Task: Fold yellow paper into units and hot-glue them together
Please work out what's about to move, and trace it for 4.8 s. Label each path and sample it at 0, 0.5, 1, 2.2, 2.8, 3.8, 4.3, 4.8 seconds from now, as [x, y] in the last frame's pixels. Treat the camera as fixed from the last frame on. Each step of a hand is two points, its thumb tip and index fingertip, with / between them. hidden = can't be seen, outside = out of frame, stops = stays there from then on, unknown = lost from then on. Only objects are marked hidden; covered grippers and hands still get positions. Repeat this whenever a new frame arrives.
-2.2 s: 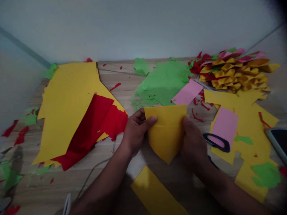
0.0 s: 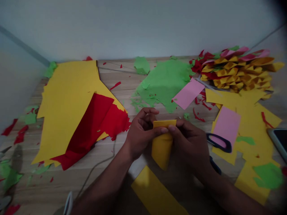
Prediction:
folded yellow paper with pointed tip: [163, 143] [160, 144] [159, 145] [172, 152] [170, 151] [172, 159] [173, 161] [177, 174]
left hand: [170, 131]/[157, 116] [167, 125]/[157, 121] [169, 125]/[162, 114] [166, 141]/[152, 125] [165, 136]/[161, 129] [177, 140]/[168, 144] [175, 136]/[171, 140] [177, 137]/[169, 141]
right hand: [168, 125]/[169, 132] [168, 126]/[175, 113] [169, 126]/[172, 120] [167, 136]/[172, 131] [169, 137]/[171, 143] [178, 138]/[179, 145] [174, 139]/[179, 148] [174, 132]/[181, 145]

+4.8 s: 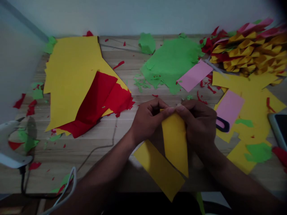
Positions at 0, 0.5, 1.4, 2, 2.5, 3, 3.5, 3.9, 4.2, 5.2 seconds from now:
folded yellow paper with pointed tip: [175, 140] [169, 129] [136, 101] [188, 102] [189, 110] [188, 111] [179, 108] [178, 98] [178, 98] [186, 97]
left hand: [179, 108]/[170, 114] [168, 100]/[161, 106] [119, 78]/[118, 88] [168, 104]/[169, 106] [175, 113]/[168, 117] [177, 112]/[168, 118] [170, 109]/[159, 120] [168, 104]/[161, 115] [172, 110]/[168, 112] [176, 115]/[169, 124]
right hand: [176, 105]/[181, 118] [166, 108]/[176, 122] [163, 115]/[167, 119] [170, 107]/[174, 113] [174, 107]/[176, 108] [176, 104]/[178, 108] [226, 80]/[211, 84] [167, 107]/[173, 124] [171, 104]/[174, 124] [174, 103]/[172, 125]

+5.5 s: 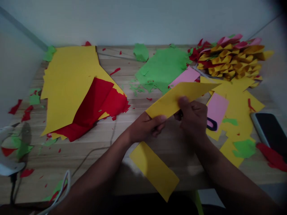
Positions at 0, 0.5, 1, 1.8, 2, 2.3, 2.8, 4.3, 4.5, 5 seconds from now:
folded yellow paper with pointed tip: [177, 99] [173, 97] [179, 100] [173, 98] [178, 99] [184, 102] [152, 98] [138, 113] [140, 114] [147, 117]
left hand: [170, 116]/[160, 130] [165, 114]/[156, 127] [161, 111]/[157, 126] [159, 110]/[154, 124] [169, 120]/[158, 130] [172, 121]/[157, 133] [141, 98]/[138, 112] [139, 99]/[137, 86] [146, 102]/[141, 87] [157, 112]/[146, 89]
right hand: [177, 96]/[176, 118] [240, 78]/[208, 97] [161, 109]/[167, 129] [180, 101]/[175, 117] [164, 107]/[169, 127] [205, 91]/[191, 114] [171, 109]/[168, 126] [152, 122]/[152, 130] [152, 123]/[151, 129] [147, 126]/[153, 132]

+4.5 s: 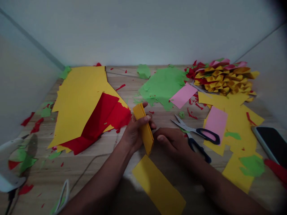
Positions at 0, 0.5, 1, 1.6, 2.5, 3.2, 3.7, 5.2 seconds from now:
folded yellow paper with pointed tip: [144, 128] [151, 131] [155, 132] [162, 128] [159, 128] [160, 129] [160, 127] [162, 136]
left hand: [150, 117]/[146, 102] [161, 127]/[150, 104] [166, 133]/[152, 103] [169, 135]/[159, 105] [161, 122]/[157, 115] [162, 122]/[158, 117] [159, 123]/[154, 111] [154, 113]/[157, 119]
right hand: [157, 136]/[155, 143] [152, 139]/[157, 146] [154, 135]/[159, 144] [160, 129]/[162, 135] [163, 122]/[162, 119] [166, 119]/[164, 115] [165, 120]/[163, 116] [169, 117]/[168, 123]

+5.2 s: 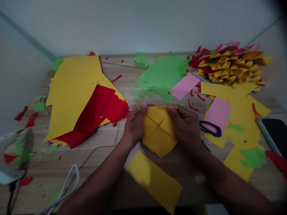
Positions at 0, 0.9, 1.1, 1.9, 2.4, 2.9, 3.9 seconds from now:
folded yellow paper with pointed tip: [160, 130] [158, 145] [159, 144] [157, 145] [156, 147] stops
left hand: [151, 105]/[155, 112] [146, 140]/[152, 133] [147, 140]/[153, 133] [147, 143]/[152, 131] [146, 145]/[151, 132] [148, 144]/[151, 133] [148, 144]/[154, 132]
right hand: [168, 109]/[166, 116] [160, 131]/[152, 129] [158, 130]/[150, 127] [160, 133]/[151, 129] [157, 138]/[150, 131] [158, 138]/[150, 133] [165, 145]/[155, 135]

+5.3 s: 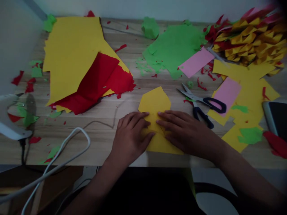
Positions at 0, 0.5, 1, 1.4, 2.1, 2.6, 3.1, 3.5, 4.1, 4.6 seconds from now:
folded yellow paper with pointed tip: [155, 107] [153, 108] [152, 103] [152, 105] [151, 102] stops
left hand: [152, 132]/[150, 125] [152, 129]/[151, 124] [150, 127]/[150, 121] [155, 127]/[152, 122] [147, 120]/[148, 120] [149, 120]/[148, 116] [147, 124]/[149, 119] [143, 125]/[151, 123] [141, 126]/[153, 121] [142, 133]/[153, 122]
right hand: [167, 133]/[156, 122] [161, 119]/[152, 117] [161, 120]/[152, 119] [169, 122]/[154, 122] [156, 114]/[158, 116] [156, 111]/[159, 113] [155, 110]/[159, 114] [155, 110]/[158, 114] [156, 109]/[157, 113] [156, 109]/[155, 108]

